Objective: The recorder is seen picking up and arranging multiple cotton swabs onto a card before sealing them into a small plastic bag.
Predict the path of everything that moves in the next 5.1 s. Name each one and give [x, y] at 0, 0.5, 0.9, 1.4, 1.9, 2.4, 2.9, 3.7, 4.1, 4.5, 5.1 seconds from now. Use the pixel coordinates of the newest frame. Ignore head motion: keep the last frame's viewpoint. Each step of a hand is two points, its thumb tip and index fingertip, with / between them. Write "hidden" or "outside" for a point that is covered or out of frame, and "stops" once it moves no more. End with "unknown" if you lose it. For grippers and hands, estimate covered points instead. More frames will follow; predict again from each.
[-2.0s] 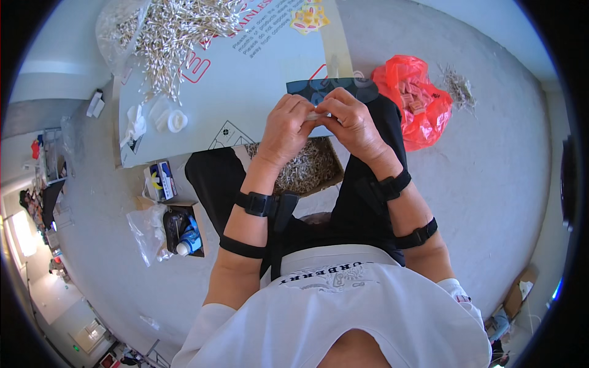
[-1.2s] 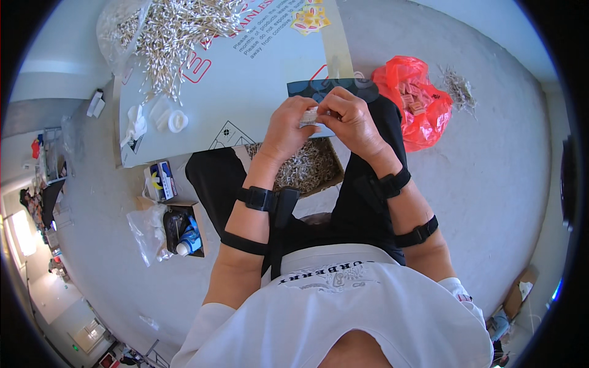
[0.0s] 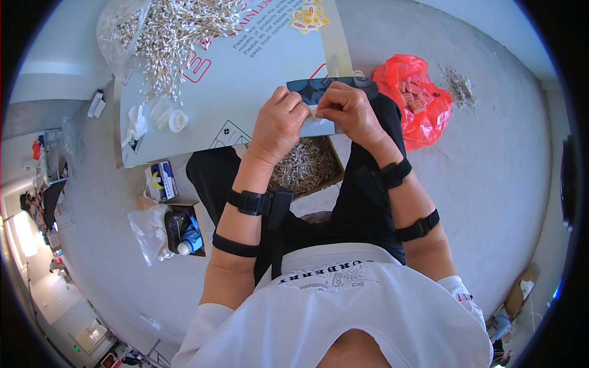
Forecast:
small clear packet of cotton swabs: [313, 114] [312, 110] [310, 117] [308, 126] [302, 162] [310, 163] [315, 115] [323, 119] [322, 117] [318, 118] [311, 120]
left hand: [303, 116]/[304, 114] [304, 114]/[301, 113] [303, 107]/[305, 104] [291, 120]/[291, 116] [280, 151]/[279, 152] [276, 157]/[277, 156] [301, 109]/[302, 107] [317, 113]/[317, 107] [314, 111]/[314, 107] [322, 112]/[322, 111] [274, 110]/[281, 122]
right hand: [320, 115]/[324, 110] [322, 110]/[328, 106] [314, 107]/[318, 101] [316, 114]/[324, 110] [323, 147]/[328, 144] [329, 163]/[319, 126] [322, 106]/[317, 105] [324, 111]/[322, 107] [328, 111]/[325, 109] [324, 109]/[324, 110] [335, 125]/[334, 126]

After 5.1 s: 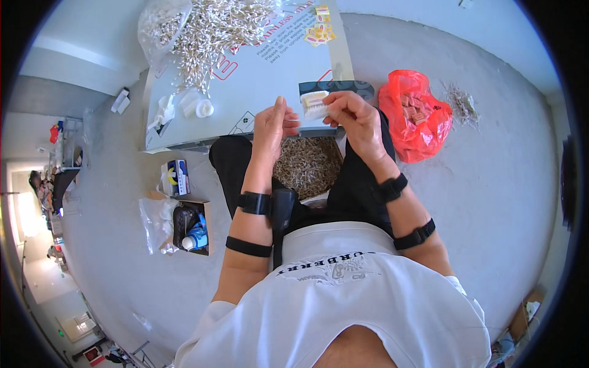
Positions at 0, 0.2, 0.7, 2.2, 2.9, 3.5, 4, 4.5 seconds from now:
small clear packet of cotton swabs: [315, 105] [304, 120] [329, 126] [327, 126] [316, 128] [318, 131] [320, 134] [323, 117]
left hand: [286, 100]/[292, 113] [296, 99]/[308, 101] [343, 134]/[335, 111] [342, 147]/[331, 113] [315, 112]/[311, 107] [322, 113]/[320, 111] [323, 114]/[320, 109] [300, 98]/[302, 111]
right hand: [334, 109]/[333, 109] [327, 143]/[325, 139] [330, 138]/[328, 125] [327, 142]/[333, 137] [321, 144]/[326, 141] [324, 142]/[328, 140] [325, 143]/[326, 138] [340, 115]/[336, 120]

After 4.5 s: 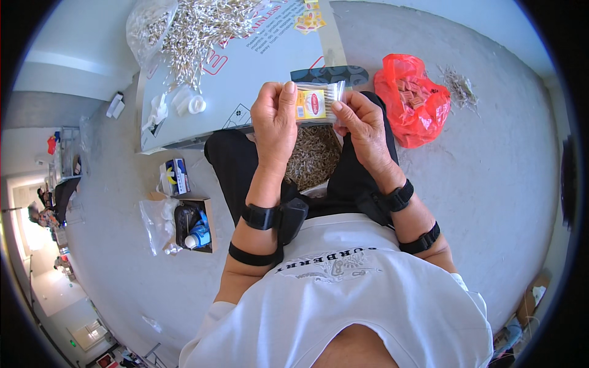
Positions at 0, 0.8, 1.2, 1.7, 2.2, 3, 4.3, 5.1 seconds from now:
small clear packet of cotton swabs: [317, 103] [331, 98] [326, 115] [320, 95] [316, 98] [323, 89] [331, 92] [333, 94]
left hand: [291, 85]/[294, 99] [311, 98]/[306, 90] [337, 124]/[326, 102] [326, 100]/[318, 87] [321, 95]/[320, 91] [323, 96]/[320, 81] [320, 98]/[326, 85] [345, 102]/[339, 84]
right hand: [334, 100]/[330, 106] [329, 109]/[336, 92] [340, 121]/[340, 101] [327, 103]/[324, 87] [324, 93]/[321, 95] [339, 84]/[335, 87] [344, 84]/[338, 85] [331, 103]/[333, 85]

